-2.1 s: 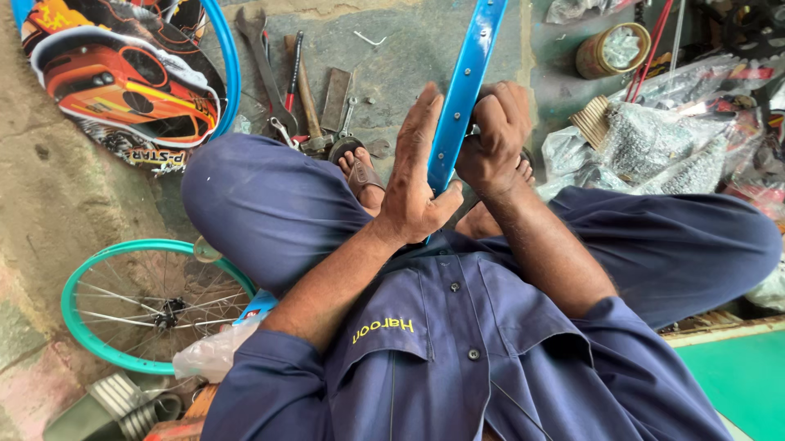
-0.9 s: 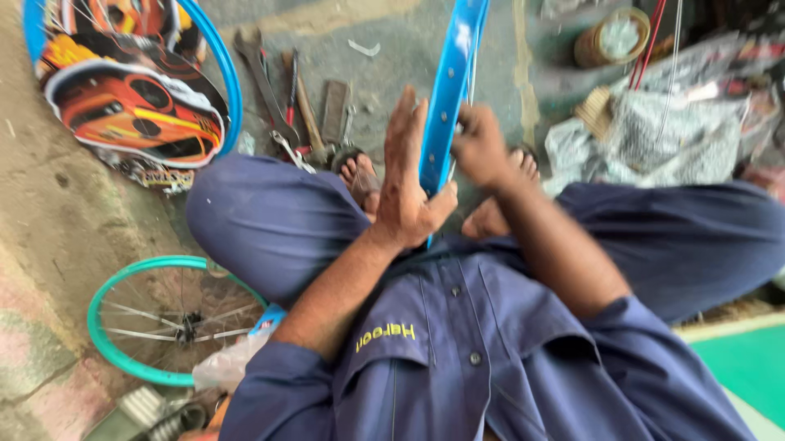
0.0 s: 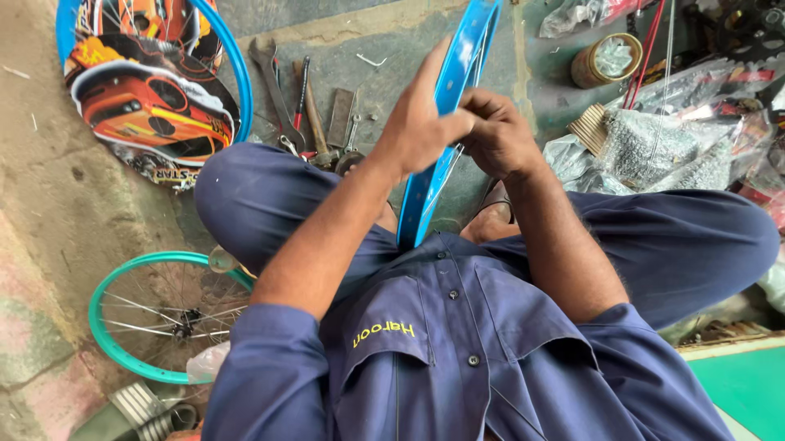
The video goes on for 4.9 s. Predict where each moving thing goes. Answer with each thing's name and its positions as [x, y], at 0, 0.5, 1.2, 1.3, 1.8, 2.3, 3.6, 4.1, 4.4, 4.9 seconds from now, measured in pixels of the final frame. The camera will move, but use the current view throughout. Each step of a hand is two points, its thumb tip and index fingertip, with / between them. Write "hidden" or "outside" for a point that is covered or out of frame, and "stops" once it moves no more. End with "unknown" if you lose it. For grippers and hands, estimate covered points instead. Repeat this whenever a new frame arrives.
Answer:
blue spoked bicycle wheel: [449, 116] [448, 106] [458, 130] [459, 133] [461, 129] [458, 119] [455, 113] [460, 119] [458, 116] [458, 123]
small metal spoke wrench: [463, 122] [455, 119] [465, 121] [469, 122] [468, 126] hidden hidden hidden [474, 136] [473, 132]
left hand: [463, 118]/[448, 35] [441, 178]/[421, 98] [452, 184]/[429, 97] [453, 184]/[432, 98] [456, 189]/[435, 102] [454, 190]/[436, 103] [454, 184]/[433, 102] [456, 191]/[437, 107] [455, 184]/[437, 105] [459, 185]/[436, 102]
right hand: [459, 116]/[451, 110] [461, 130]/[460, 121] [473, 137]/[466, 119] [475, 126]/[467, 111] [473, 122]/[460, 109] [478, 133]/[451, 112] [457, 113]/[470, 107] [479, 138]/[460, 114] [459, 126]/[472, 121] [439, 126]/[442, 111]

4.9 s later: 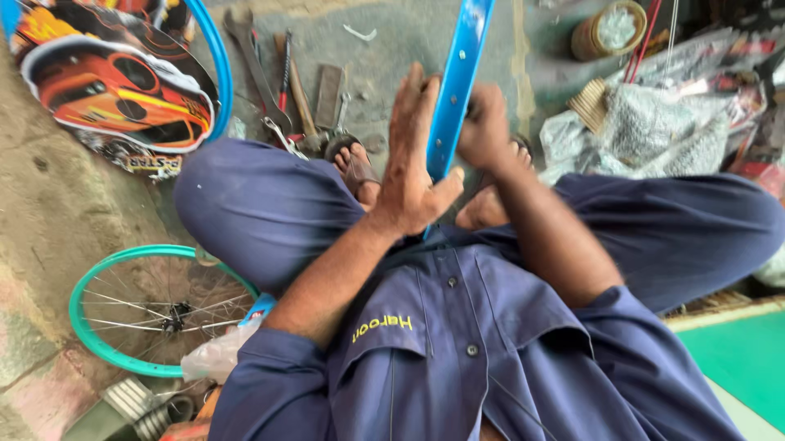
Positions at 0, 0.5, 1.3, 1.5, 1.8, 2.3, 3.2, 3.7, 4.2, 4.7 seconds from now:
blue spoked bicycle wheel: [453, 104] [448, 102] [443, 99] [449, 98] [454, 95] [454, 93] [438, 96] [446, 89] [442, 96] [441, 95]
left hand: [456, 171]/[428, 82] [454, 172]/[424, 86] [452, 166]/[418, 82] [457, 171]/[427, 82] [459, 170]/[431, 82] [458, 170]/[430, 84] [431, 168]/[405, 84] [440, 173]/[418, 88] [437, 174]/[416, 90] [440, 165]/[415, 81]
right hand: [432, 106]/[434, 89] [450, 99]/[460, 88] [453, 105]/[454, 92] [460, 110]/[443, 78] [447, 93]/[469, 97] [450, 123]/[442, 88] [465, 127]/[462, 110] [448, 140]/[430, 94] [438, 133]/[445, 112] [439, 121]/[453, 95]

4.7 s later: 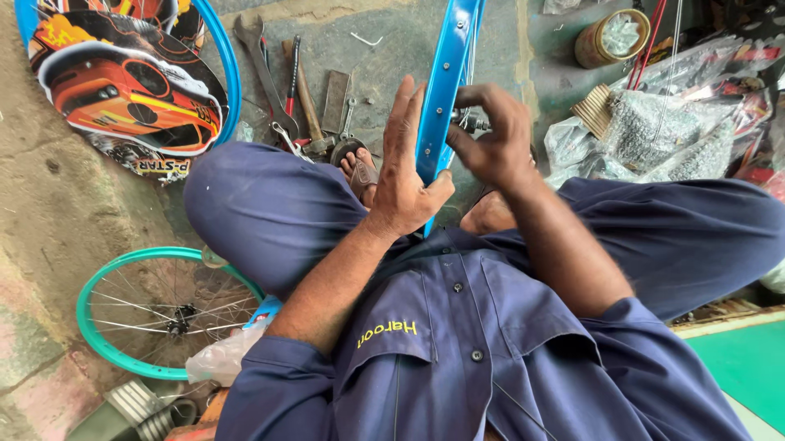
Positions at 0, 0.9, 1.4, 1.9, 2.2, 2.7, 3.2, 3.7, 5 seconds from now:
small metal spoke wrench: [456, 114] [464, 120] [468, 124] [469, 124] [470, 124] [467, 116] [461, 118] hidden [458, 121]
left hand: [442, 170]/[418, 87] [441, 173]/[421, 89] [448, 180]/[428, 95] [448, 179]/[425, 93] [447, 178]/[427, 93] [447, 174]/[426, 84] [453, 171]/[423, 85] [464, 108]/[419, 29] [439, 169]/[413, 87]
right hand: [442, 127]/[455, 101] [444, 143]/[452, 119] [450, 131]/[459, 105] [462, 138]/[440, 118] [444, 117]/[454, 110] [444, 119]/[461, 104] [437, 133]/[426, 117] [443, 122]/[439, 127] [436, 122]/[445, 105]

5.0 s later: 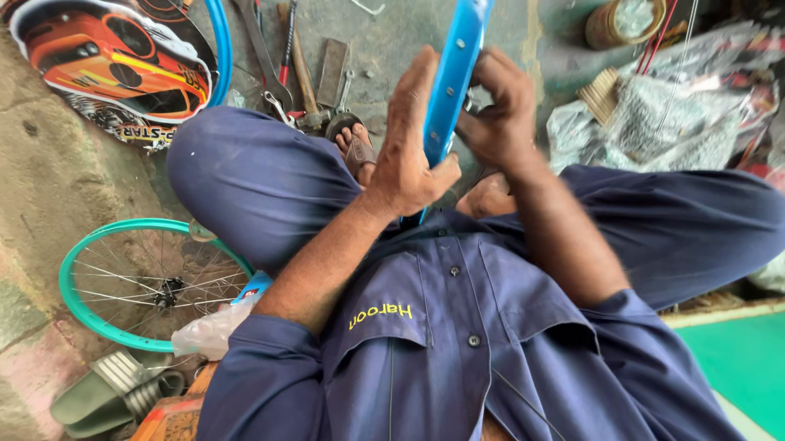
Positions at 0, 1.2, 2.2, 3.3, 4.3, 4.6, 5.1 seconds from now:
blue spoked bicycle wheel: [451, 86] [462, 75] [461, 88] [460, 87] [472, 98] [470, 105] [464, 106]
left hand: [447, 152]/[426, 61] [455, 159]/[430, 65] [457, 165]/[437, 70] [457, 161]/[437, 69] [463, 169]/[444, 76] [460, 166]/[438, 77] [459, 166]/[446, 76]
right hand: [446, 101]/[457, 83] [465, 122]/[444, 100] [454, 107]/[467, 89] [474, 112]/[469, 105] [450, 127]/[439, 111] [460, 102]/[473, 88] [466, 119]/[449, 86]

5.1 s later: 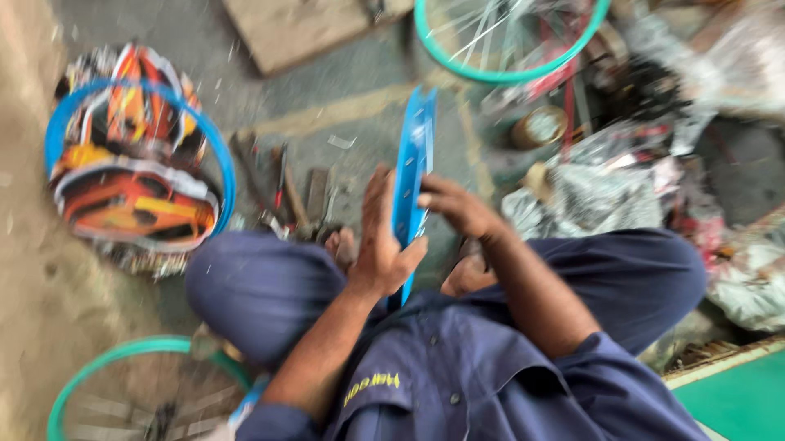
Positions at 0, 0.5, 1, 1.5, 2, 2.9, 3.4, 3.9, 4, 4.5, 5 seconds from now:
blue spoked bicycle wheel: [413, 190] [404, 180] [410, 179] [409, 178] [404, 178] [415, 175] [413, 192] [413, 192] [414, 189] [409, 184] [402, 179]
left hand: [418, 236]/[396, 171] [417, 234]/[384, 170] [418, 233]/[391, 166] [419, 235]/[389, 168] [428, 164]/[391, 113] [418, 240]/[392, 177] [415, 241]/[386, 170] [416, 237]/[390, 168] [413, 237]/[388, 168] [418, 236]/[388, 170] [408, 231]/[381, 166]
right hand: [420, 200]/[404, 179] [413, 190]/[417, 178] [403, 189]/[413, 181] [416, 200]/[401, 175] [413, 178]/[410, 184] [421, 208]/[405, 187] [413, 206]/[419, 191] [417, 211]/[410, 189] [407, 208]/[412, 187] [404, 210]/[398, 184] [403, 189]/[413, 181]

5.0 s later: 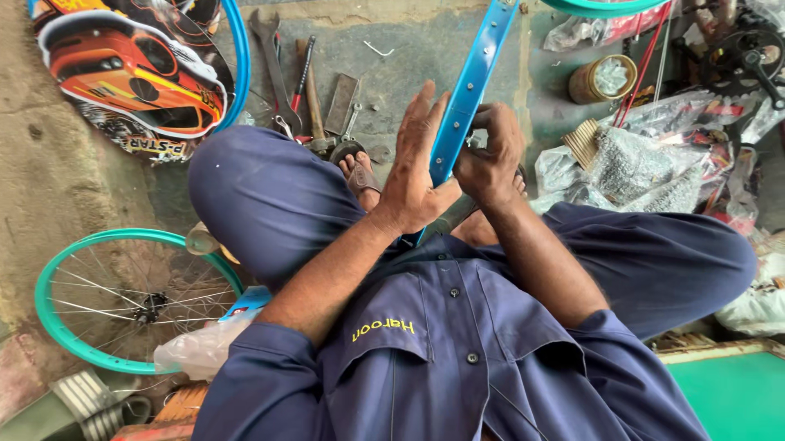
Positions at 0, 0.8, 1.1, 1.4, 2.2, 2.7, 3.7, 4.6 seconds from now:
small metal spoke wrench: [472, 137] [472, 123] [472, 118] [468, 115] hidden hidden hidden [469, 114]
left hand: [452, 179]/[442, 95] [475, 131]/[442, 49] [453, 126]/[440, 40] [453, 165]/[431, 83] [455, 173]/[446, 89] [454, 177]/[444, 91] [460, 179]/[448, 96] [448, 160]/[433, 79]
right hand: [451, 128]/[467, 122] [458, 140]/[457, 128] [484, 125]/[477, 112] [468, 130]/[470, 109] [457, 109]/[477, 110] [470, 136]/[453, 111] [451, 137]/[461, 117] [470, 125]/[474, 110]

